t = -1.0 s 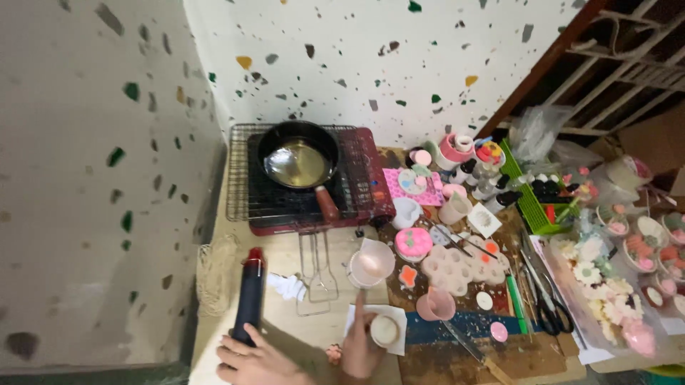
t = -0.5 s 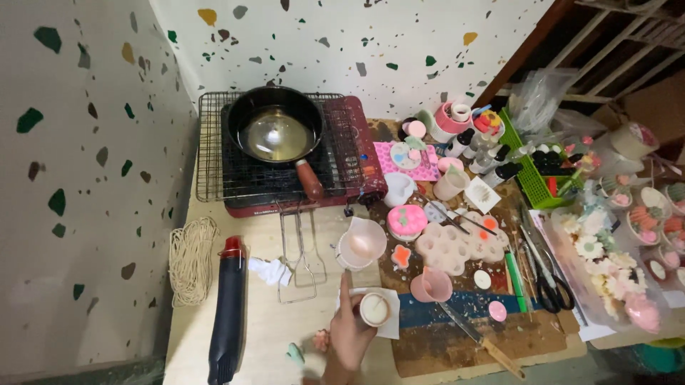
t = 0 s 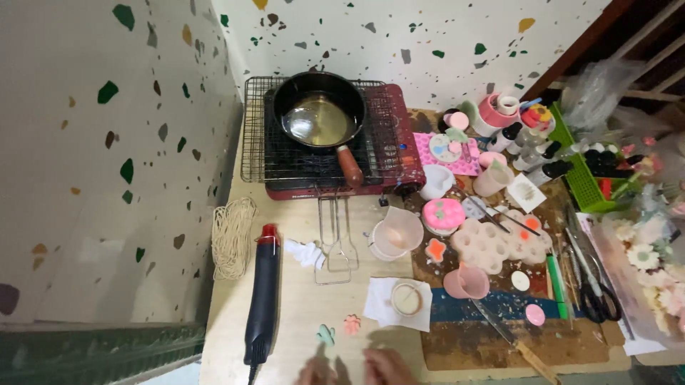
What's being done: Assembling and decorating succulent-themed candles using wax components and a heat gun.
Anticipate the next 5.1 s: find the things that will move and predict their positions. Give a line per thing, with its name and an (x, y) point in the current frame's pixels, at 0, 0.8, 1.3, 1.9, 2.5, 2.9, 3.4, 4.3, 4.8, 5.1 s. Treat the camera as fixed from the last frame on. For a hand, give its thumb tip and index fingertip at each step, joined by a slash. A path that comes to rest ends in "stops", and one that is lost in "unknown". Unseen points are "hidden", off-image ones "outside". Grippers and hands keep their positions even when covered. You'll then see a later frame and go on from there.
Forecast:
green wax cactus: (325, 336) (388, 292) (428, 264) (406, 277) (401, 282) stops
right hand: (372, 362)/(372, 350) (374, 356)/(377, 342) (436, 270)/(434, 252) (417, 281)/(411, 267) (412, 286)/(403, 272) (410, 287)/(403, 274) (411, 290)/(403, 276) (411, 287)/(402, 273) (415, 288)/(402, 267) (446, 321)/(447, 308)

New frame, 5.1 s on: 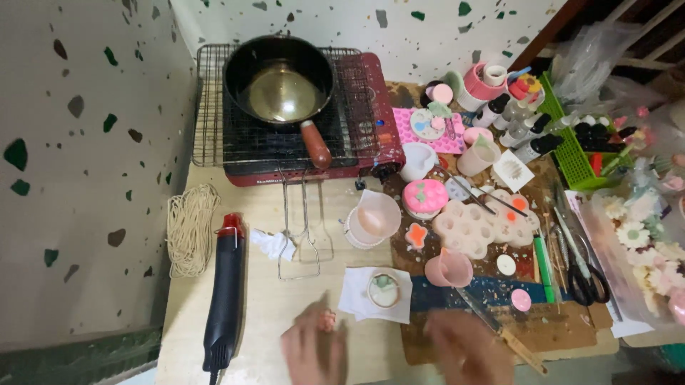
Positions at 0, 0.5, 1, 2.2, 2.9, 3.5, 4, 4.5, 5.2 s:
pink wax succulent: (326, 320) (352, 341) (413, 306) (395, 288) stops
left hand: (347, 330)/(323, 302) (357, 347)/(347, 323) (389, 308)/(390, 276) (375, 280)/(383, 261) (382, 281)/(389, 266) (383, 282)/(391, 267) (379, 283)/(390, 268) stops
right hand: (434, 328)/(435, 314) (367, 357)/(375, 336) (410, 316)/(419, 298) (388, 293)/(402, 294) (386, 295)/(399, 289) (388, 297)/(397, 289) (386, 295)/(395, 287) stops

